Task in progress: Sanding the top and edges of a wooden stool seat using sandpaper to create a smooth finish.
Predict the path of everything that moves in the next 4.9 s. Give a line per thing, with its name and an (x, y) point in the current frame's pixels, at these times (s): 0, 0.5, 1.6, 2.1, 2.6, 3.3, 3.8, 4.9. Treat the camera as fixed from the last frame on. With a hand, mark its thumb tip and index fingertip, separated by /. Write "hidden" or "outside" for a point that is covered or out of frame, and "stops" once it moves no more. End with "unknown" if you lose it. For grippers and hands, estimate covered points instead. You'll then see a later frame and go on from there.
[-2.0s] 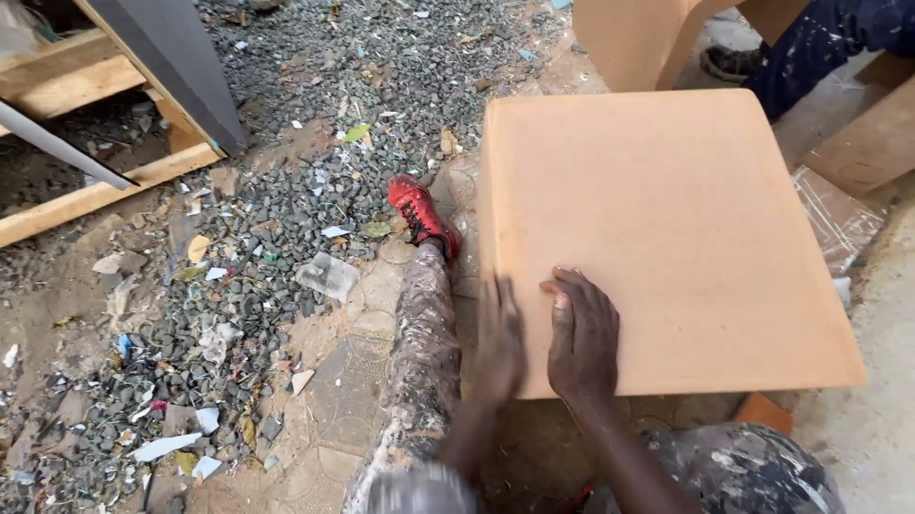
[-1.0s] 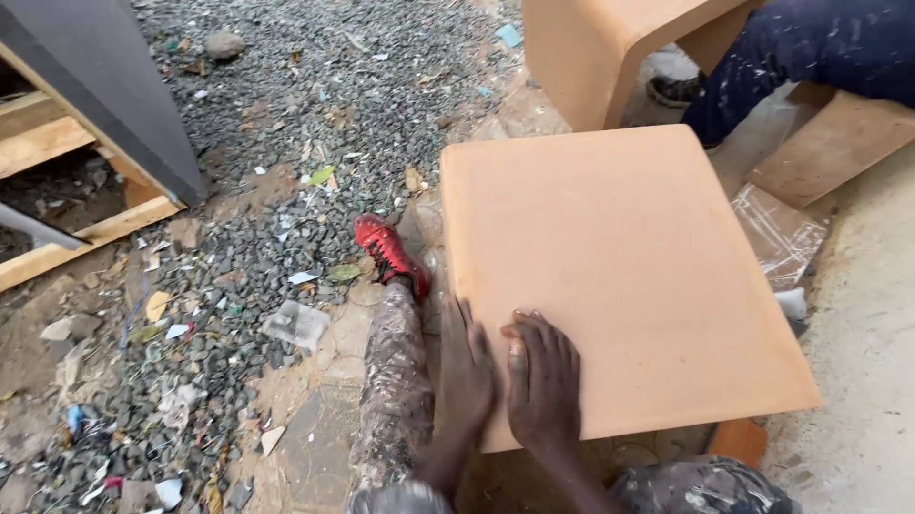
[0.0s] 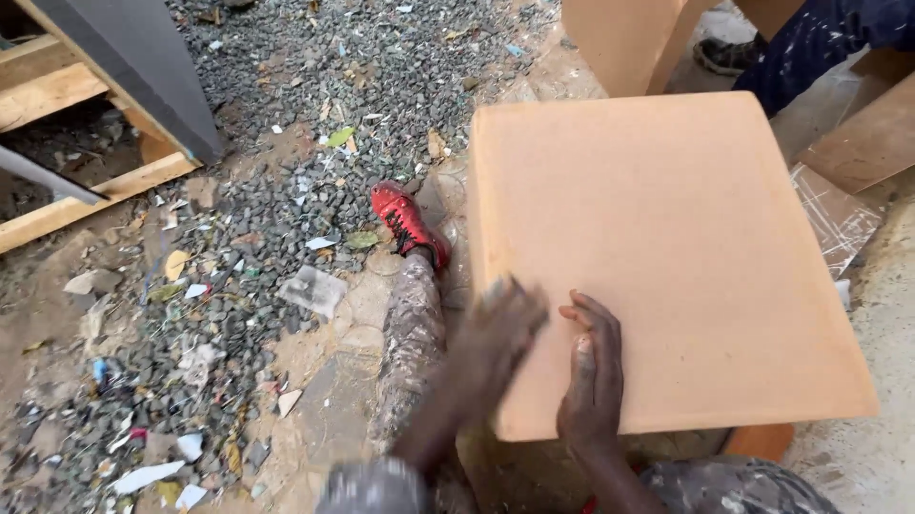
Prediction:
tan wooden stool: (650, 260) (650, 260) (644, 256) (632, 278) (653, 287) (643, 263) (631, 244) (631, 244)
folded grey and teal sandpaper: (503, 303) (495, 377) hidden (537, 422) hidden hidden hidden (498, 251)
left hand: (524, 333)/(547, 300) (531, 423)/(533, 374) (521, 418)/(508, 366) (580, 485)/(593, 430) (515, 254)/(523, 216) (511, 253)/(512, 219) (519, 317)/(495, 290) (505, 259)/(499, 227)
right hand: (586, 337)/(563, 314) (571, 345)/(559, 314) (560, 397)/(554, 376) (618, 421)/(618, 426) (514, 299)/(542, 259) (560, 298)/(552, 262) (560, 298)/(551, 263) (534, 300)/(536, 260)

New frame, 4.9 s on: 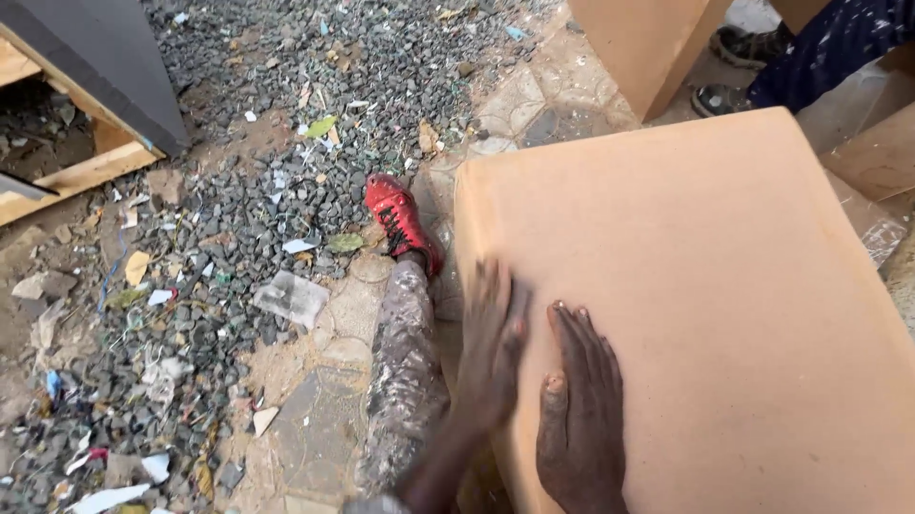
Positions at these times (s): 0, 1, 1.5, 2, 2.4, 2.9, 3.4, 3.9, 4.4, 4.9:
tan wooden stool: (686, 326) (644, 334) (617, 353) (606, 331) (594, 326) (602, 315) (608, 314) (604, 326) (619, 334) (614, 330)
folded grey and teal sandpaper: (506, 300) (469, 341) (450, 362) (452, 352) (424, 313) (432, 347) (414, 307) (396, 266) hidden hidden
left hand: (515, 316)/(508, 265) (536, 472)/(507, 415) (459, 380)/(449, 341) (451, 359)/(445, 314) (436, 323)/(422, 278) (442, 348)/(427, 305) (438, 317)/(435, 272) (431, 294)/(427, 250) (425, 272)/(419, 225) (412, 267)/(417, 220)
right hand: (553, 382)/(555, 323) (468, 202)/(494, 157) (440, 230)/(440, 224) (435, 226)/(423, 211) (435, 215)/(417, 205) (426, 203)/(416, 195) (426, 204)/(415, 190) (425, 203)/(411, 194) (452, 181)/(432, 172) (462, 183)/(436, 175)

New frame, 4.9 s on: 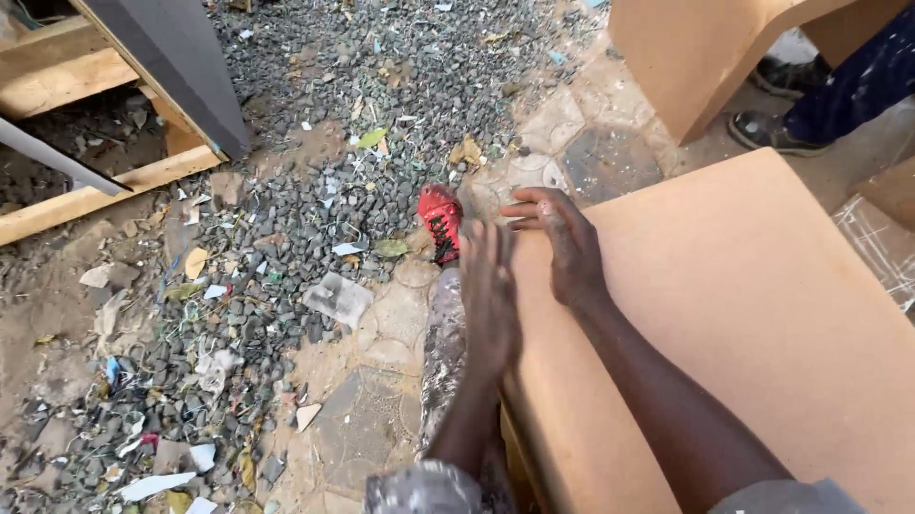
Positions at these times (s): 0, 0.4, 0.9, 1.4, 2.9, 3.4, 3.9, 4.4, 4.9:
tan wooden stool: (708, 346) (722, 340) (719, 338) (711, 332) (726, 399) stops
folded grey and teal sandpaper: hidden hidden hidden hidden outside hidden hidden hidden (555, 386)
left hand: (507, 278)/(502, 234) (539, 321)/(506, 277) (532, 294)/(490, 261) (529, 288)/(502, 244) outside (577, 479)/(521, 433) (551, 374)/(501, 338) (537, 303)/(505, 260) (596, 423)/(572, 366)
right hand: (553, 204)/(523, 194) (550, 202)/(520, 194) (541, 208)/(517, 197) (561, 198)/(526, 185) (713, 398)/(651, 348) (665, 462)/(629, 403) stops

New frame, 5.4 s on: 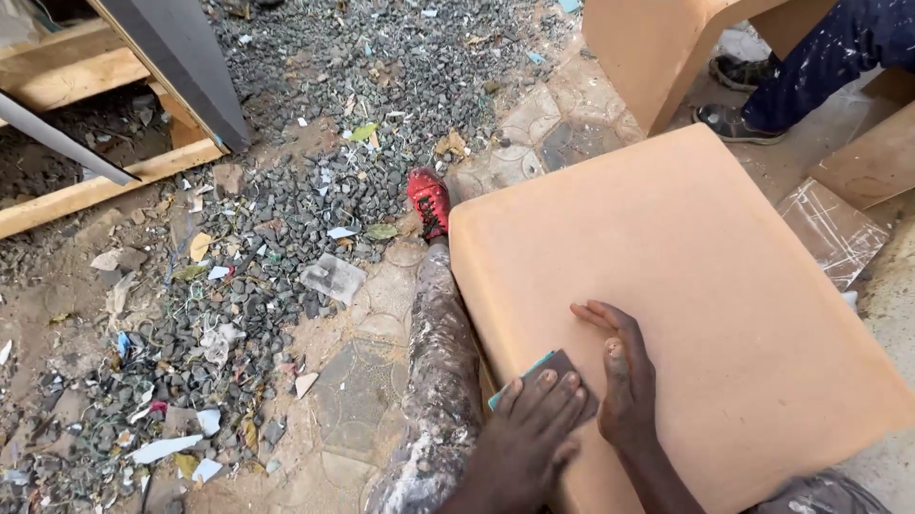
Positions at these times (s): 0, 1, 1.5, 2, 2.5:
folded grey and teal sandpaper: (546, 388) (511, 316) (496, 284) (550, 351) (545, 354)
left hand: (575, 433)/(579, 381) (472, 223)/(467, 190) (485, 287)/(465, 246) (566, 394)/(558, 338) (566, 401)/(566, 353)
right hand: (613, 347)/(593, 308) (598, 301)/(586, 262) (593, 300)/(581, 264) (591, 298)/(577, 267) (583, 297)/(573, 263)

